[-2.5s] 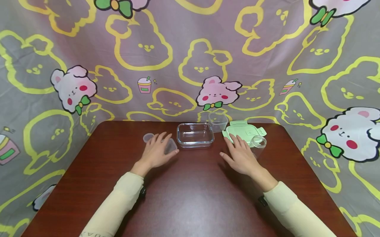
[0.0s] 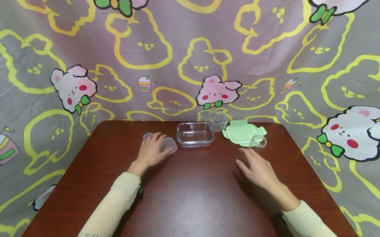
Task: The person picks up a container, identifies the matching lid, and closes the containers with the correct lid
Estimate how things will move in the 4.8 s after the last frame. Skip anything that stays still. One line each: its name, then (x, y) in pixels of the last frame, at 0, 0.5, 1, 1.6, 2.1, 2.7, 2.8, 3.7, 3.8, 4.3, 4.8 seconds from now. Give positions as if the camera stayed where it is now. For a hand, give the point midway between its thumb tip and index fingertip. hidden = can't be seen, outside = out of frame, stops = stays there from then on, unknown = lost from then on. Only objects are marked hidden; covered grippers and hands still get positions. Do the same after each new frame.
left hand: (169, 142) (168, 141) (166, 141) (164, 140) (164, 139) (160, 137) (160, 137) (156, 136) stops
right hand: (238, 155) (241, 156) (243, 158) (245, 159) (249, 160) (252, 159) (253, 159) (259, 158) (260, 157) (263, 155) (264, 153)

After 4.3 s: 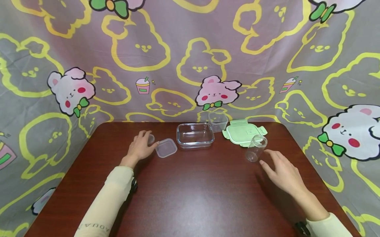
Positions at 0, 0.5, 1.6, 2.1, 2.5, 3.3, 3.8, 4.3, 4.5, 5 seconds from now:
right hand: (263, 156) (265, 153) (264, 147) (263, 145) (263, 144) (262, 143) (260, 144) (258, 144) stops

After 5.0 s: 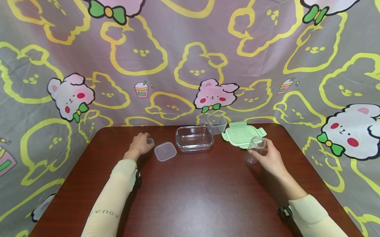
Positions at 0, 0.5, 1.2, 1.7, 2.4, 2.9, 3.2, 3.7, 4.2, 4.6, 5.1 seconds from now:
clear cylindrical jar: (255, 149) (255, 150) (256, 150) (255, 150) (253, 150) (251, 151) (250, 150) (246, 150) (244, 150) (242, 150) (241, 150)
right hand: (256, 145) (255, 145) (256, 145) (256, 145) (253, 145) (251, 146) (249, 146) (244, 145) (242, 146) (241, 146) (239, 146)

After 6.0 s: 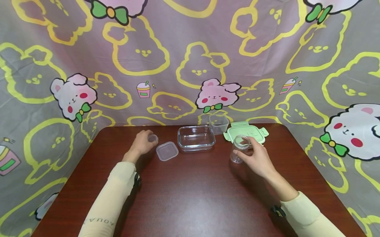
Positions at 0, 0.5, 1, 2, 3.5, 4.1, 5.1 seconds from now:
clear cylindrical jar: (240, 149) (238, 149) (236, 148) (232, 149) (224, 150) (221, 150) (215, 150)
left hand: (154, 138) (155, 138) (155, 139) (157, 138) (160, 139) stops
right hand: (238, 145) (236, 144) (234, 144) (230, 145) (221, 146) (218, 147) (212, 147)

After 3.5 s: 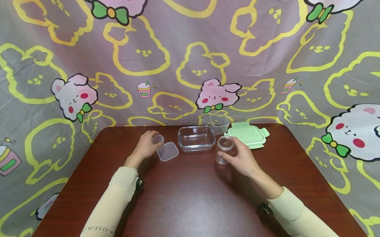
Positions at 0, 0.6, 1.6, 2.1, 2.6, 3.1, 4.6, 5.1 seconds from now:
small round translucent lid: (158, 140) (158, 140) (160, 140) (161, 140) (162, 139) (163, 140) (165, 139) (166, 139)
clear cylindrical jar: (224, 150) (221, 151) (215, 150) (214, 150) (211, 150) (210, 151) (206, 152) (205, 152)
left hand: (160, 139) (160, 140) (162, 139) (164, 139) (164, 139) (165, 139) (168, 139) (169, 138)
right hand: (222, 146) (218, 147) (212, 147) (211, 147) (208, 147) (207, 147) (203, 149) (202, 149)

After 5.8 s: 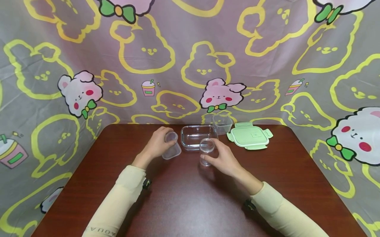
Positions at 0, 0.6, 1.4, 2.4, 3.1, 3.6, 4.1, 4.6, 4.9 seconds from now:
small round translucent lid: (171, 138) (172, 138) (174, 139) (177, 139) (178, 139) (181, 139) (183, 139) stops
left hand: (174, 136) (176, 137) (178, 137) (180, 138) (181, 138) (185, 139) (187, 138) stops

